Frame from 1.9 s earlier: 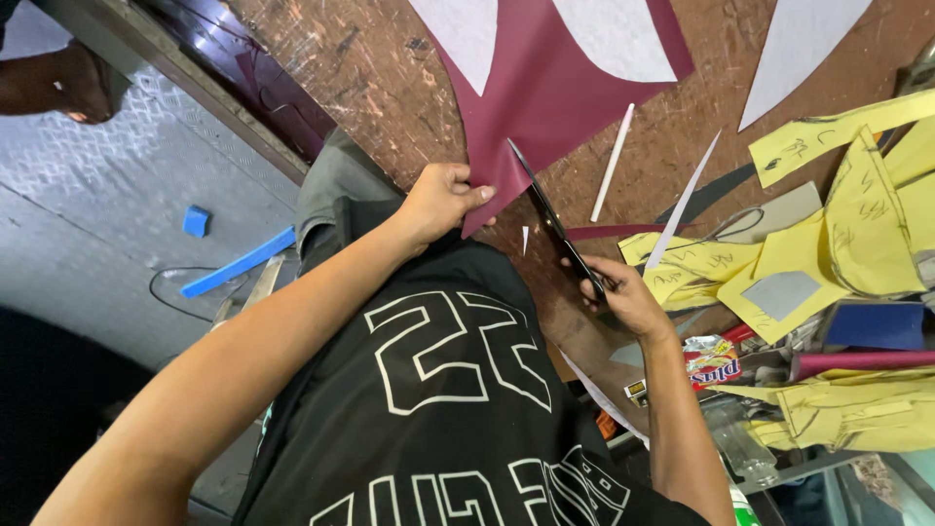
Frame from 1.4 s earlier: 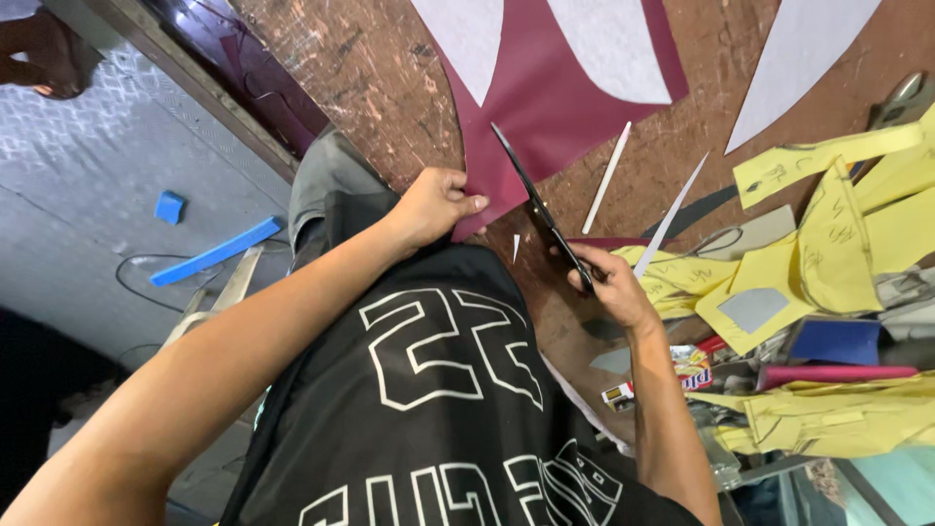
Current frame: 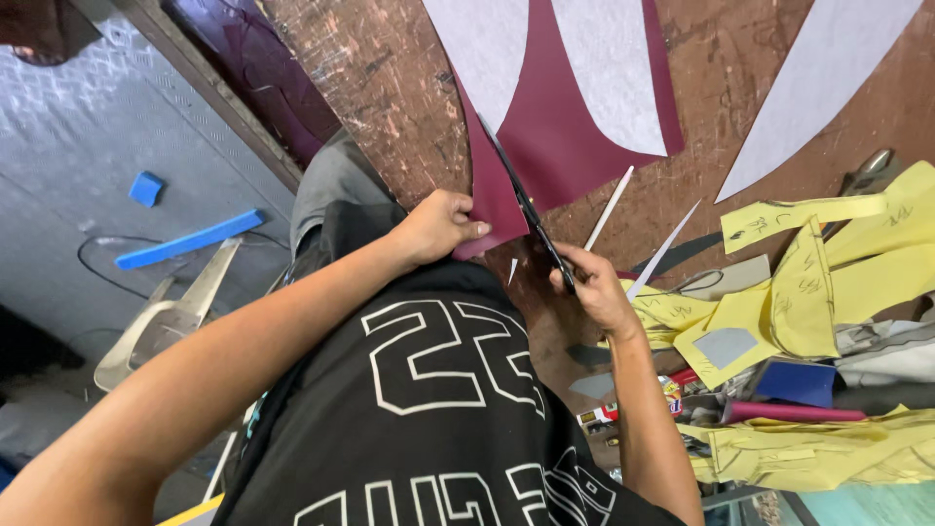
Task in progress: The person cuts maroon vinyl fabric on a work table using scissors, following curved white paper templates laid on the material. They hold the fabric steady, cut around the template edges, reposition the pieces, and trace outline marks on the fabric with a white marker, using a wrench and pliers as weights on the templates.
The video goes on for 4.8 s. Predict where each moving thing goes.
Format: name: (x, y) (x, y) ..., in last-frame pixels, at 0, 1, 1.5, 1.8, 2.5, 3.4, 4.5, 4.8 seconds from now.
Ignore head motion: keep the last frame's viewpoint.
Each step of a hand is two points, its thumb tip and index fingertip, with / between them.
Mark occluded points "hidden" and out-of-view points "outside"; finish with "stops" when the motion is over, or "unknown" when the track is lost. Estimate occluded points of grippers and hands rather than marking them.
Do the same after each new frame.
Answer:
black scissors: (526, 207) (519, 193) (508, 169) (506, 164) (508, 164) (502, 178) (491, 137) (487, 122)
maroon vinyl sheet with white templates: (555, 110) (559, 103) (562, 99) (563, 106) (563, 91) (566, 80) stops
left hand: (487, 229)/(494, 223) (490, 233)/(492, 229) (492, 236)/(495, 230) (494, 240)/(490, 239) (494, 242)/(491, 236) (373, 195)/(377, 198) outside outside
right hand: (550, 275)/(545, 248) (543, 257)/(534, 232) (534, 240)/(523, 215) (533, 235)/(523, 215) (532, 237)/(520, 213) (526, 242)/(515, 223) (515, 210)/(498, 190) (511, 199)/(497, 179)

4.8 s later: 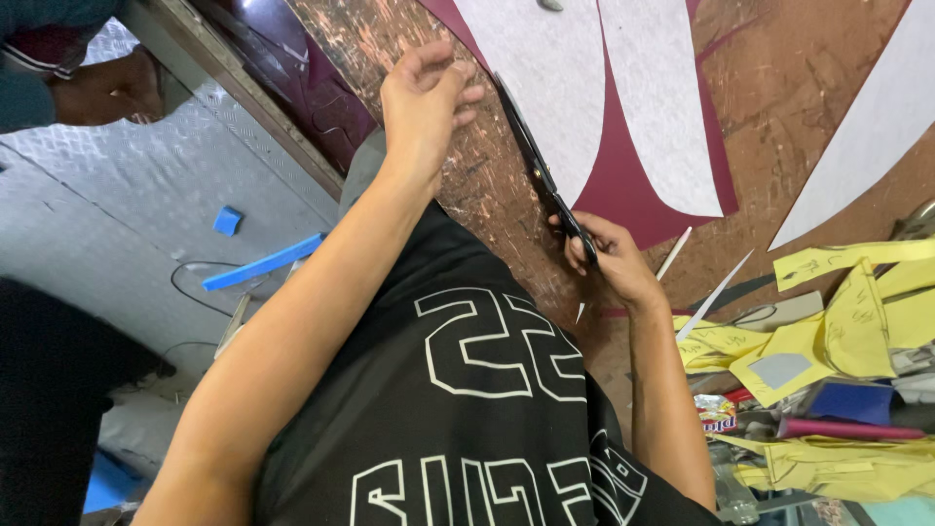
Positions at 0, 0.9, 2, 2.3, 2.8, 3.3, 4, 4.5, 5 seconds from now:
black scissors: (544, 172) (532, 157) (516, 115) (516, 112) (508, 93) (499, 73) (480, 38) stops
maroon vinyl sheet with white templates: (614, 124) (609, 102) (611, 66) (613, 55) (613, 26) (616, 19) outside outside outside
left hand: (462, 67)/(451, 50) (446, 62)/(448, 50) (467, 52)/(473, 59) (466, 58)/(474, 64) (462, 70)/(467, 76) (469, 81)/(475, 87) (475, 92)/(481, 100) (477, 101)/(483, 108) (479, 106)/(485, 114)
right hand: (568, 242)/(553, 221) (557, 228)/(545, 206) (546, 193)/(534, 172) (546, 190)/(535, 168) (537, 172)/(526, 156) (531, 154)/(518, 138) (517, 120)/(502, 107) stops

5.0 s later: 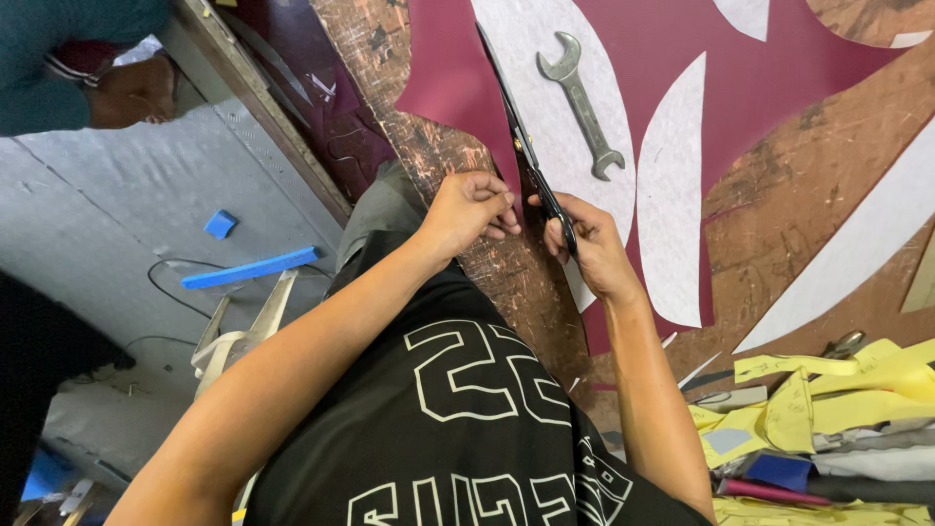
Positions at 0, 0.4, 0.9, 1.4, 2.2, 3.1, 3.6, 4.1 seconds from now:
black scissors: (523, 146) (518, 134) (510, 122) (502, 100) (464, 171) (497, 304) (480, 346) (480, 334)
maroon vinyl sheet with white templates: (640, 117) (640, 114) (640, 120) (639, 116) (608, 272) stops
maroon vinyl offcut with white backing: (456, 76) (454, 75) (452, 76) (451, 66) (378, 61) (374, 7) stops
left hand: (509, 195)/(512, 200) (510, 198)/(512, 205) (508, 202)/(511, 207) (508, 207)/(511, 214) (287, 148)/(293, 143) (360, 117)/(373, 65) (534, 251)/(565, 237) (536, 242)/(567, 231)
right hand: (546, 222)/(533, 202) (542, 216)/(526, 192) (533, 201)/(518, 182) (522, 185)/(509, 164) (496, 235)/(484, 214) (491, 364)/(477, 341) (459, 402)/(447, 369) (456, 388)/(447, 359)

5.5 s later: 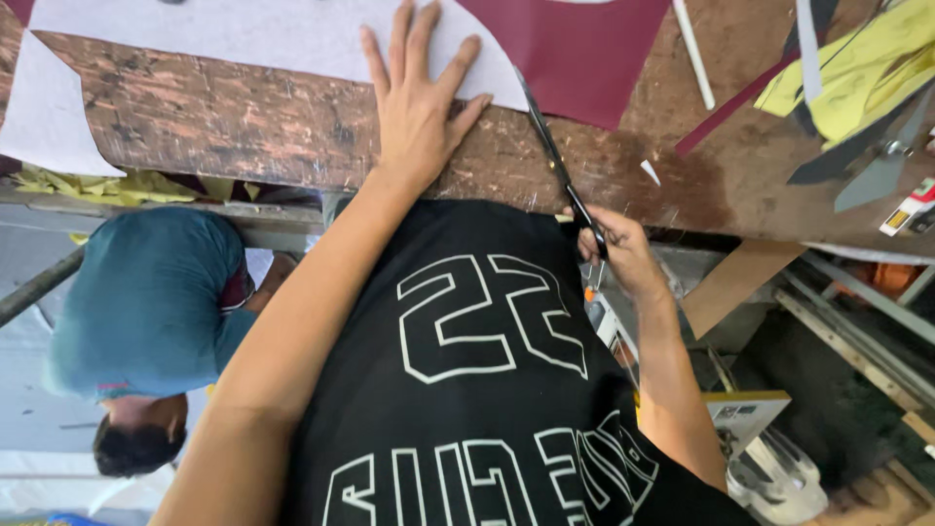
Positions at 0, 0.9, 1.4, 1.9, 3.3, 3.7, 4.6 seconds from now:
black scissors: (561, 169) (567, 147) (571, 124) (574, 115) (556, 42) (544, 26) outside
left hand: (481, 99)/(475, 45) (489, 97)/(464, 27) (493, 98)/(429, 5) (495, 100)/(430, 5) (509, 94)/(439, 5) (467, 77)/(408, 8) (475, 77)/(416, 8)
right hand: (582, 235)/(568, 211) (596, 215)/(581, 189) (608, 192)/(591, 169) (611, 182)/(592, 161) (619, 104)/(598, 90) (613, 84)/(589, 72) (606, 50)/(579, 40)

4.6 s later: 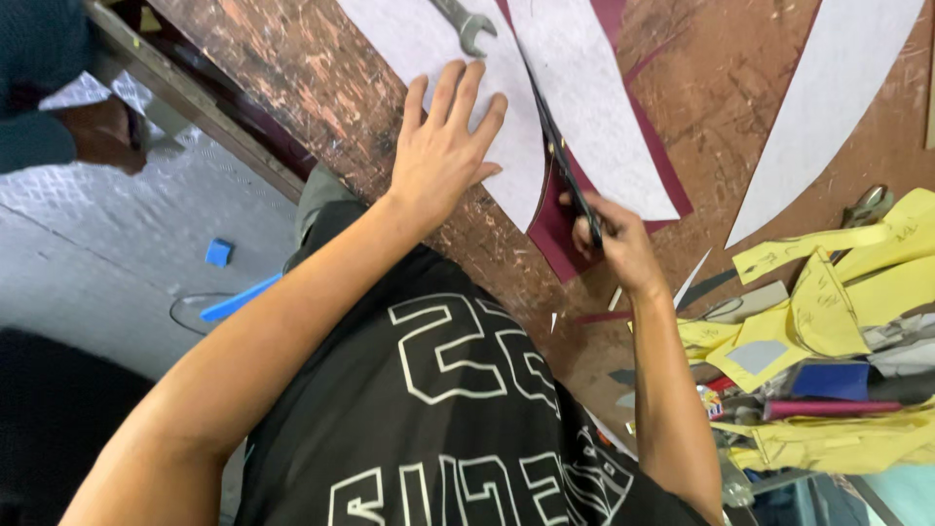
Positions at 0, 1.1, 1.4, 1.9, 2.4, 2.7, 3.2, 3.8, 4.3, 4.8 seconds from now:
black scissors: (557, 146) (566, 113) (574, 114) (571, 99) (572, 73) (570, 64) (571, 44) (566, 4) outside outside
left hand: (492, 168)/(499, 95) (464, 97)/outside (473, 99)/outside (474, 109)/(428, 13) (434, 56)/outside (438, 61)/outside (444, 67)/outside (449, 68)/outside (454, 75)/outside (461, 79)/outside
right hand: (579, 227)/(566, 203) (597, 189)/(582, 171) (602, 190)/(590, 171) (604, 177)/(592, 155) (613, 154)/(598, 132) (618, 147)/(600, 128) (622, 120)/(603, 106) (624, 80)/(604, 65) (631, 50)/(604, 34) (638, 13)/outside

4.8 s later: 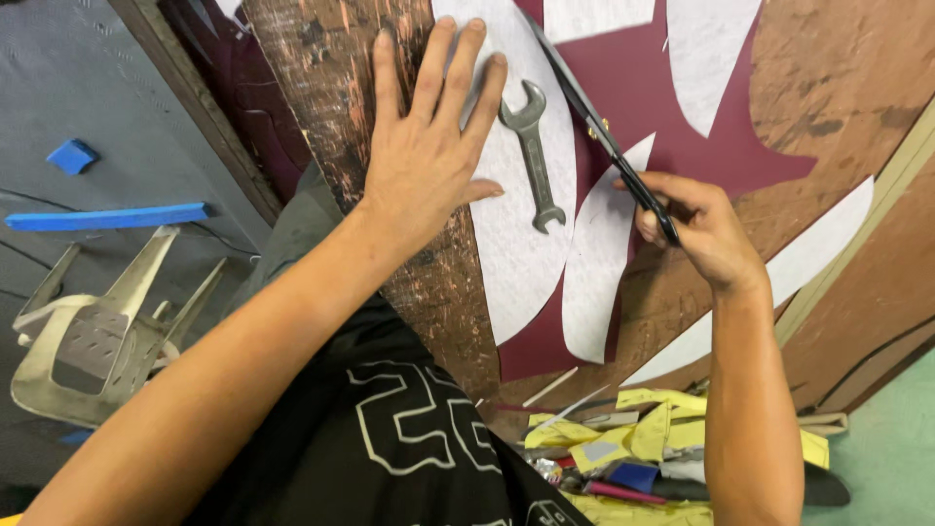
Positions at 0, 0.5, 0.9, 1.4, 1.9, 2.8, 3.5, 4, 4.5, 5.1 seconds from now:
black scissors: (602, 131) (604, 122) (605, 127) (602, 109) (609, 92) (609, 62) (604, 55) (661, 81) (457, 133) (442, 84)
maroon vinyl offcut with white backing: (226, 7) (226, 7) (226, 7) (226, 7) (226, 7) (226, 7) (226, 7) (226, 7) outside outside
left hand: (495, 194)/(493, 63) (500, 200)/(501, 68) (503, 206)/(497, 67) (463, 147)/(456, 47) (470, 145)/(461, 51) (485, 134)/(470, 43) (482, 136)/(468, 46) (457, 108)/(468, 51) outside outside
right hand: (642, 220)/(624, 187) (652, 209)/(631, 176) (664, 208)/(630, 182) (663, 195)/(642, 161) (679, 175)/(655, 140) (701, 139)/(670, 105) (690, 137)/(664, 86) (703, 197)/(662, 166) (475, 212)/(454, 190) (450, 166)/(428, 143)

